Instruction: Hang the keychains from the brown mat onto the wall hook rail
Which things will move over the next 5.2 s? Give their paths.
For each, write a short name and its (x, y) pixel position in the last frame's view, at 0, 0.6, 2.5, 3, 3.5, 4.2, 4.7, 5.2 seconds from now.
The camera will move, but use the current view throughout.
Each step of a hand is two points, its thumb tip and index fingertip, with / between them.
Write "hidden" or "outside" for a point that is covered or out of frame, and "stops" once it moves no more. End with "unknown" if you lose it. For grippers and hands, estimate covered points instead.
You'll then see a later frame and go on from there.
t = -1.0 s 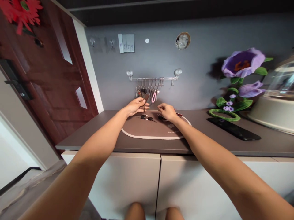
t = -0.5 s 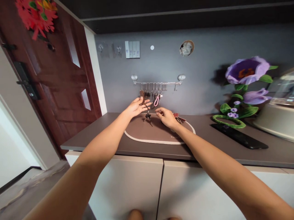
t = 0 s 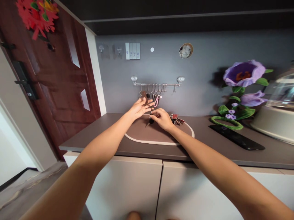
keychain with brown leather strap: (150, 114) (153, 112) (163, 98) (163, 100) stops
left hand: (146, 98)/(146, 99) (144, 98)/(144, 101) (155, 114)/(156, 115) (155, 113)/(155, 115) (155, 114)/(155, 115) (158, 116)/(160, 115) (162, 118)/(159, 122) (159, 118)/(158, 119)
right hand: (151, 116)/(152, 115) (156, 110)/(156, 112) (165, 87)/(164, 91) (165, 89)/(164, 93) (164, 93)/(164, 95) (169, 107)/(168, 105) (170, 115)/(166, 112) (170, 116)/(166, 113)

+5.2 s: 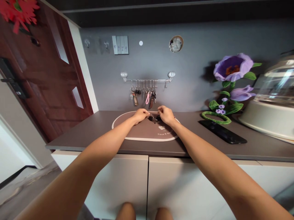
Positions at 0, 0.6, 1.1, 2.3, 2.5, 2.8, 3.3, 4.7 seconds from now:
small bunch of black-headed keys: (151, 118) (149, 114) (150, 113) (158, 101) (158, 95) (157, 93) (155, 93) (154, 96)
left hand: (150, 114)/(150, 116) (148, 107)/(148, 107) (151, 106)/(150, 107) (149, 107)/(151, 111) (149, 107)/(151, 111) (149, 107)/(151, 110) (150, 107)/(151, 111) (152, 110)/(154, 108)
right hand: (161, 112)/(157, 109) (156, 109)/(154, 108) (153, 109)/(152, 109) (160, 95)/(161, 98) (162, 89)/(163, 91) (160, 86)/(161, 86) (158, 85)/(158, 86) (165, 97)/(164, 95)

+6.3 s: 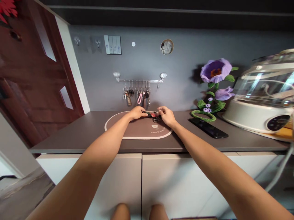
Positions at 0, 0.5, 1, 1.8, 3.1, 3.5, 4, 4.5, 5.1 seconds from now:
keychain with black car fob and red tag: (151, 114) (147, 110) (144, 107) (144, 105) (151, 105) (155, 98) (153, 95) (152, 96) (152, 98)
left hand: (149, 115)/(147, 115) (146, 103)/(144, 106) (142, 95)/(141, 101) (139, 92)/(141, 96) (142, 100)/(145, 106) (145, 103)/(145, 109) (144, 101)/(144, 107) (145, 101)/(145, 107) (145, 104)/(145, 108)
right hand: (160, 110)/(157, 109) (158, 112)/(155, 110) (153, 113)/(153, 112) (153, 109)/(151, 109) (157, 95)/(157, 98) (158, 88)/(158, 90) (156, 87)/(155, 86) (154, 88)/(153, 88) (154, 90)/(152, 91)

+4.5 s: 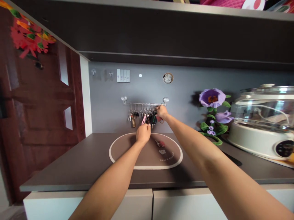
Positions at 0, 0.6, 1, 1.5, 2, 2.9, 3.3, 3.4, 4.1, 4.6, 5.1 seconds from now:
small keychain with reddish keys: (161, 144) (161, 144) (161, 144) (161, 144) (161, 144) (160, 140) (160, 138) (160, 138) (165, 117) (164, 115) (162, 118)
left hand: (150, 124)/(149, 130) (150, 127)/(150, 131) (155, 132)/(156, 132) (161, 143)/(158, 145) (158, 142)/(157, 143) (159, 132)/(157, 132) (160, 132)/(158, 132) (160, 132)/(158, 131) (156, 132)/(156, 136) (157, 132)/(156, 136) (154, 132)/(155, 134)
right hand: (157, 111)/(156, 111) (158, 113)/(156, 113) (162, 122)/(160, 121) (163, 139)/(162, 138) (161, 140)/(160, 139) (160, 135)/(159, 135) (161, 133)/(160, 134) (161, 133)/(161, 134) (166, 113)/(165, 114) (164, 112)/(164, 112) (164, 116)/(162, 116)

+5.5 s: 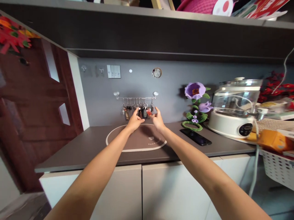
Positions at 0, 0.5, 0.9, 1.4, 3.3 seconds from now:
keychain with pink loop strap: (135, 112) (135, 112) (135, 112) (135, 112) (131, 102)
keychain with tan tag: (127, 114) (127, 114) (127, 114) (127, 114) (132, 108)
left hand: (144, 120)/(138, 108) (130, 139)/(120, 119) (127, 130)/(117, 118) (128, 110)/(124, 108) (129, 99)/(132, 99)
right hand: (151, 115)/(155, 107) (145, 136)/(153, 118) (147, 129)/(152, 117) (150, 107)/(152, 106) unknown

